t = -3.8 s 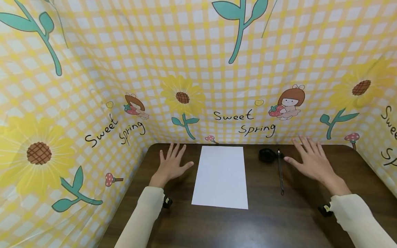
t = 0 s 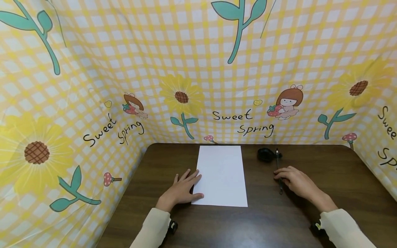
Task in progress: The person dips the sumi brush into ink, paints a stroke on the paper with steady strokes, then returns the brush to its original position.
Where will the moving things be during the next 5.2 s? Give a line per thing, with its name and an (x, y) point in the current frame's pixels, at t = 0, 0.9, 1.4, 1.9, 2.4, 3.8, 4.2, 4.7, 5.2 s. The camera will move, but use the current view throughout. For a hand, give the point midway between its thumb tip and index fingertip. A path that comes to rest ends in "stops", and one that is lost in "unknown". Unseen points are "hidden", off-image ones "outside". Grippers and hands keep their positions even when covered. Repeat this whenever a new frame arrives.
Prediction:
thin sumi ink brush: (279, 171) (279, 171) (279, 171) (278, 170) (277, 169) (283, 156) (283, 151) (282, 148) (281, 148)
right hand: (271, 179) (271, 180) (270, 178) (269, 178) (268, 174) (271, 156) (274, 151) (275, 148) (275, 147)

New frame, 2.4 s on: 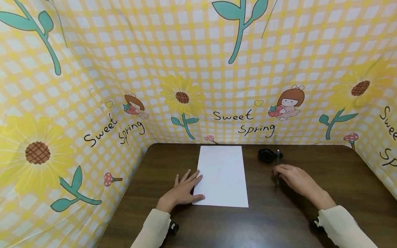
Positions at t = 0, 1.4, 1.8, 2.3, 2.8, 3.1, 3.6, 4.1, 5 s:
thin sumi ink brush: (278, 169) (284, 156) (284, 151) (283, 149) stops
right hand: (268, 174) (272, 156) (275, 151) (276, 148) (276, 147) (276, 148) (275, 148) (276, 147) (278, 144)

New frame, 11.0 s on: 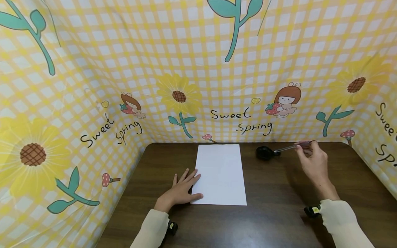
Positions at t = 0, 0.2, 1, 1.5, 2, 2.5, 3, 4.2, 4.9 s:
thin sumi ink brush: (294, 146) (292, 147) (293, 148) (293, 148) (295, 148) (297, 146) (297, 144) (290, 140) (280, 139)
right hand: (290, 144) (289, 144) (289, 145) (290, 145) (292, 145) (295, 144) (294, 142) (287, 138) (275, 138)

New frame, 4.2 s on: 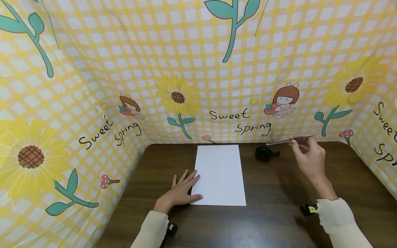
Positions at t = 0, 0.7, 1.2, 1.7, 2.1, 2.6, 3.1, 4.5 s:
thin sumi ink brush: (289, 141) (279, 139) (267, 140) (259, 142) (255, 142) (249, 143) (241, 145) (228, 153)
right hand: (285, 138) (274, 138) (263, 138) (256, 139) (252, 139) (245, 140) (236, 143) (223, 151)

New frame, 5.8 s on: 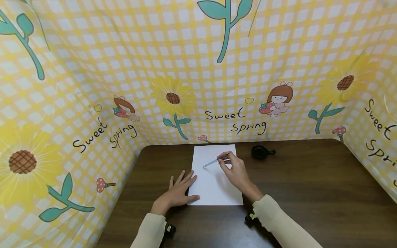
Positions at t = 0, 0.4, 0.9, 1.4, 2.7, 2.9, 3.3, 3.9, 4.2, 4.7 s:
thin sumi ink brush: (218, 161) (217, 163) (217, 164) (216, 164) (219, 165) (220, 165) (221, 165) (224, 165) (225, 164) (227, 164)
right hand: (212, 158) (211, 160) (211, 161) (210, 162) (213, 163) (214, 162) (215, 163) (218, 163) (219, 163) (221, 163)

